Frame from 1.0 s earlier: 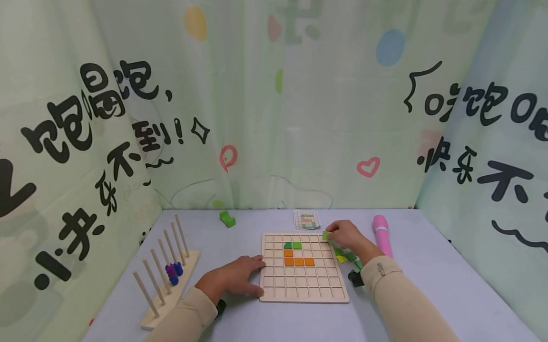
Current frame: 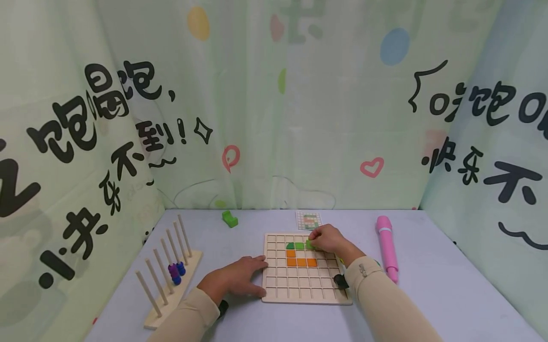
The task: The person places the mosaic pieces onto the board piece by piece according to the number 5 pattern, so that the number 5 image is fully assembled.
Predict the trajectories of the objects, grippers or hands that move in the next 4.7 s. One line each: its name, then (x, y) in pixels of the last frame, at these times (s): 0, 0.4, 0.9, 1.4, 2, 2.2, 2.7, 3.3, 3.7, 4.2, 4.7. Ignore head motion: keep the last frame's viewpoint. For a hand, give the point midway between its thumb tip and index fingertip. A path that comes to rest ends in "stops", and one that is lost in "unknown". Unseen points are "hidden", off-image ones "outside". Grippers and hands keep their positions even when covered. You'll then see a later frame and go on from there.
light green square tile: (341, 254) (341, 254) (341, 254) (341, 254) (341, 254) (341, 254) (341, 252) (342, 252) (335, 246) (320, 245) (318, 245)
right hand: (317, 240) (315, 241) (316, 242) (319, 239) (336, 244) (341, 247) (348, 251) (350, 249) (342, 243) (327, 241) (324, 241)

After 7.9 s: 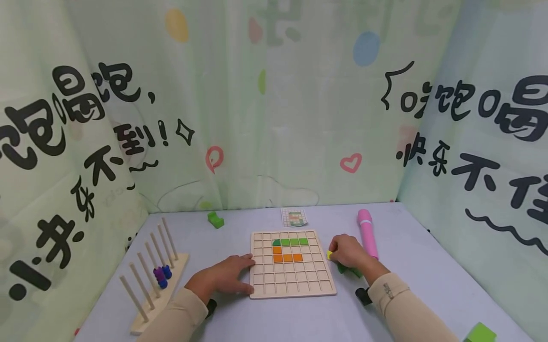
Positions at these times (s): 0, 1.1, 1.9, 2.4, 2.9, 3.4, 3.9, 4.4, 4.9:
yellow quarter-circle tile: (330, 255) (307, 255) stops
green square tile: hidden hidden hidden hidden (339, 252) (337, 249) (336, 248) (328, 253) (317, 260)
right hand: (337, 253) (314, 251) (313, 254) (314, 251) (339, 247) (345, 246) (343, 248) (336, 250) (324, 257)

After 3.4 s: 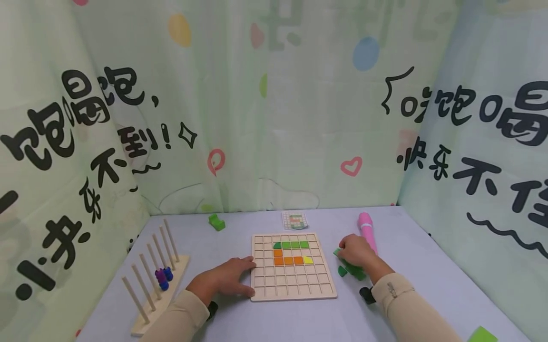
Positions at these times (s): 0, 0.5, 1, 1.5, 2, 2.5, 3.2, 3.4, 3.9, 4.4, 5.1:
green square tile: (337, 253) (336, 251) (329, 256) (318, 263) (311, 267) stops
green square tile: (348, 267) (348, 267) (348, 267) (348, 267) (348, 267) (348, 267) (348, 267) (348, 267) (347, 263) (344, 260) (326, 267)
right hand: (346, 250) (343, 251) (337, 254) (325, 260) (319, 262) (317, 264) (331, 258) (343, 254) (352, 257) (350, 259) (333, 263)

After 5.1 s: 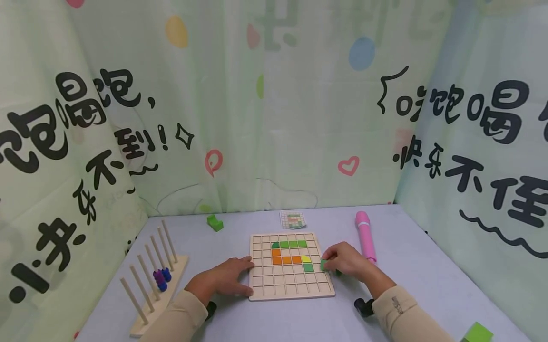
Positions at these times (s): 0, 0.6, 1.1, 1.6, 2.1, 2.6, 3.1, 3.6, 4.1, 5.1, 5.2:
green square tile: (324, 265) (311, 275) stops
dark green quarter-circle tile: (355, 255) (355, 255) (355, 255) (355, 255) (352, 257) (348, 258) (345, 259) (342, 261) (345, 267) (320, 278) (318, 281)
right hand: (330, 262) (318, 272) (316, 272) (315, 273) (344, 254) (359, 252) (353, 258) (348, 258) (350, 266) (327, 275) (324, 278)

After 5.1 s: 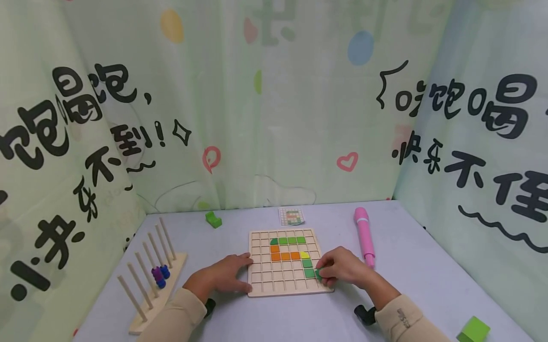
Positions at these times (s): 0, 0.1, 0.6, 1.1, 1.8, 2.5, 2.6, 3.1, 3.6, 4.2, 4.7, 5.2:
dark green quarter-circle tile: (319, 274) (316, 276) (311, 282) stops
green square tile: (359, 275) (359, 275) (359, 275) (359, 275) (365, 278) (368, 280) (369, 281) (368, 284) (336, 280) (306, 283) (301, 283) (300, 284)
right hand: (325, 270) (322, 273) (318, 279) (317, 278) (326, 269) (368, 277) (371, 278) (372, 279) (343, 276) (313, 276) (307, 277) (306, 279)

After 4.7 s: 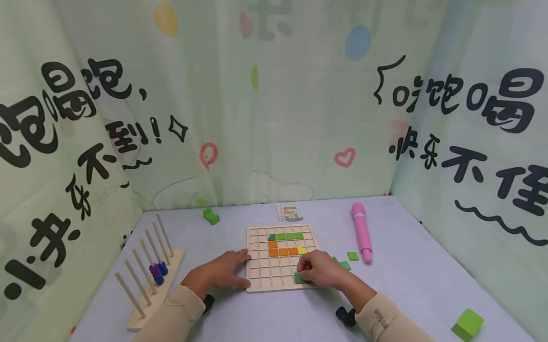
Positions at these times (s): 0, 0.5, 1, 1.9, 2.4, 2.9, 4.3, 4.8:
green square tile: (345, 265) (345, 265) (345, 265) (345, 266) (343, 270) (325, 270) (287, 280) (287, 281)
right hand: (305, 273) (305, 275) (313, 268) (349, 264) (350, 267) (333, 266) (294, 276) (294, 276)

